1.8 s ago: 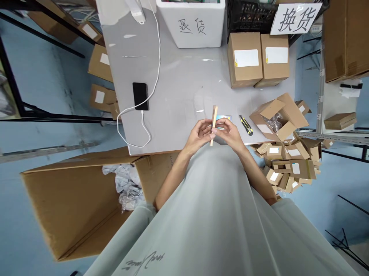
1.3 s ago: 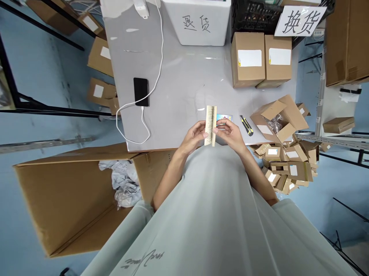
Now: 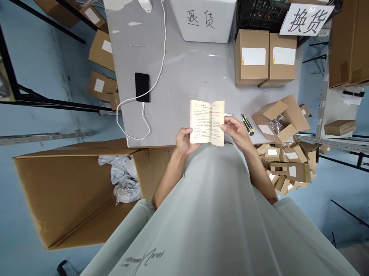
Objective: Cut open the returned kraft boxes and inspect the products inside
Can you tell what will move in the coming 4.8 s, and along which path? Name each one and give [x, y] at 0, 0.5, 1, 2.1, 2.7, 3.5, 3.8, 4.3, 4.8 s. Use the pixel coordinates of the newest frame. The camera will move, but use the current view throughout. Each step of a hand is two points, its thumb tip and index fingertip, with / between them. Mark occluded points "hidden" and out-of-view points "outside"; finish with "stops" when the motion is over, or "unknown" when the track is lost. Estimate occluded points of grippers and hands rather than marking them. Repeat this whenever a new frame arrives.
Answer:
peach-covered small book: [208, 123] [211, 122] [208, 125] [209, 124] [211, 124] [221, 120] [226, 122] [229, 123] [237, 113]
left hand: [193, 126]/[207, 116] [191, 123]/[207, 117] [195, 125]/[209, 124] [201, 125]/[211, 119] [209, 122]/[218, 117] [224, 111]/[223, 117] [230, 112]/[228, 116] [233, 116]/[235, 122] [244, 114]/[238, 112]
right hand: [219, 126]/[219, 125] [229, 126]/[226, 127] [224, 129]/[222, 129] [225, 128]/[222, 127] [222, 123]/[227, 116] [246, 114]/[241, 110] [249, 112]/[241, 112] [249, 112]/[245, 114] [258, 114]/[252, 113]

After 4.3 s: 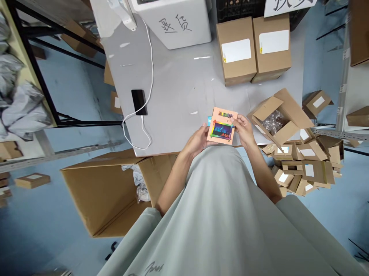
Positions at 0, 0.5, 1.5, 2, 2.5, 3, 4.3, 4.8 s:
peach-covered small book: [222, 126] [229, 114] outside stops
blue cartoon-covered small book: [210, 120] [210, 120] [210, 120] [216, 122] [204, 125] [192, 131] [175, 143] [157, 149]
left hand: [212, 124]/[219, 129] [222, 121]/[220, 118] [233, 59]/[230, 57] [213, 125]/[210, 124] [204, 132]/[204, 129] [187, 133]/[192, 125] [173, 148]/[183, 139] [161, 152]/[173, 142]
right hand: [229, 117]/[231, 118] [236, 120]/[237, 117] [245, 56]/[247, 58] [222, 124]/[225, 124] [217, 125]/[221, 122] [202, 131]/[205, 131] [193, 140]/[201, 138] [167, 153]/[180, 146]

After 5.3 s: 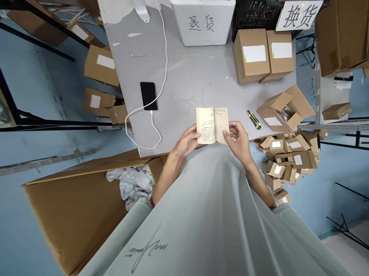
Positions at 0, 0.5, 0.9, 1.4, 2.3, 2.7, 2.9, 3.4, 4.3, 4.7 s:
blue cartoon-covered small book: [213, 125] [215, 125] [225, 122] [229, 122] [244, 114] [248, 92] [260, 55] outside stops
left hand: [201, 135]/[207, 125] [202, 133]/[210, 122] [220, 130]/[224, 121] [236, 125]/[235, 119] [253, 111]/[246, 109] [265, 83]/[255, 84] [286, 41]/[277, 38] [266, 63]/[261, 56] [265, 112]/[264, 102] [270, 114]/[269, 109]
right hand: [221, 131]/[225, 128] [228, 129]/[230, 127] [245, 127]/[241, 123] [244, 130]/[239, 126] [264, 106]/[255, 109] [274, 90]/[268, 92] [300, 46]/[291, 52] [289, 55]/[288, 57] [287, 129]/[284, 125] [283, 142]/[285, 134]

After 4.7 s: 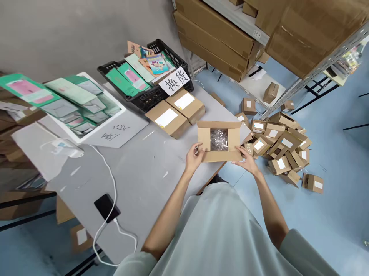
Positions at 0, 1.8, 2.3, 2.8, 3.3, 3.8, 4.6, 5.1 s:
open kraft box with bubble wrap: [219, 141] [310, 129] [305, 114] hidden hidden hidden hidden hidden
sealed kraft box with white labels: [186, 104] [186, 104] [186, 104] [186, 104] [186, 104] [186, 104] [195, 112] [202, 125]
left hand: [203, 149]/[202, 144] [296, 129]/[301, 121] [262, 142]/[261, 139] [220, 155]/[217, 151] [180, 171]/[179, 166] [181, 133]/[179, 129] [202, 129]/[193, 129] [203, 141]/[198, 137]

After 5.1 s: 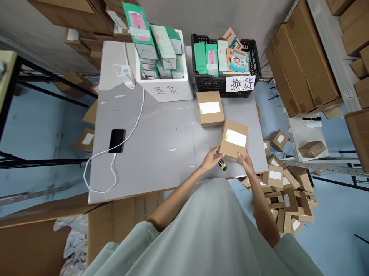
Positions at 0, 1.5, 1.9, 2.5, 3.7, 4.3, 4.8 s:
sealed kraft box with white labels: [234, 140] [219, 129] [217, 129] [174, 154] [183, 155] [185, 146] [181, 158]
left hand: [225, 155]/[222, 146] [208, 138]/[209, 134] [209, 140]/[209, 136] [148, 161]/[146, 157] [163, 156]/[164, 153] [161, 144]/[163, 147] [162, 174]/[161, 163]
right hand: [238, 153]/[239, 147] [221, 140]/[224, 135] [223, 138]/[224, 133] [186, 160]/[194, 148] [198, 148]/[202, 146] [199, 137]/[202, 139] [197, 165]/[201, 156]

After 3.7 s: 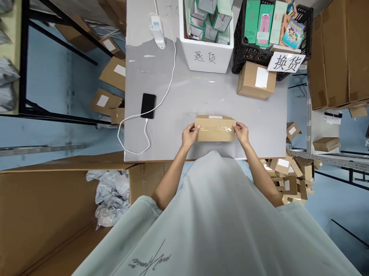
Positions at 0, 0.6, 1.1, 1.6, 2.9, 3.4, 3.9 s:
left hand: [200, 125]/[198, 123] [196, 114]/[194, 117] [197, 142]/[194, 133] [199, 138]/[196, 132] [205, 140]/[201, 135] [200, 131]/[198, 131] [189, 130]/[196, 133]
right hand: [233, 123]/[233, 123] [233, 114]/[232, 117] [231, 139]/[230, 132] [230, 133]/[231, 130] [227, 141]/[228, 131] [230, 128]/[231, 129] [227, 129]/[225, 130]

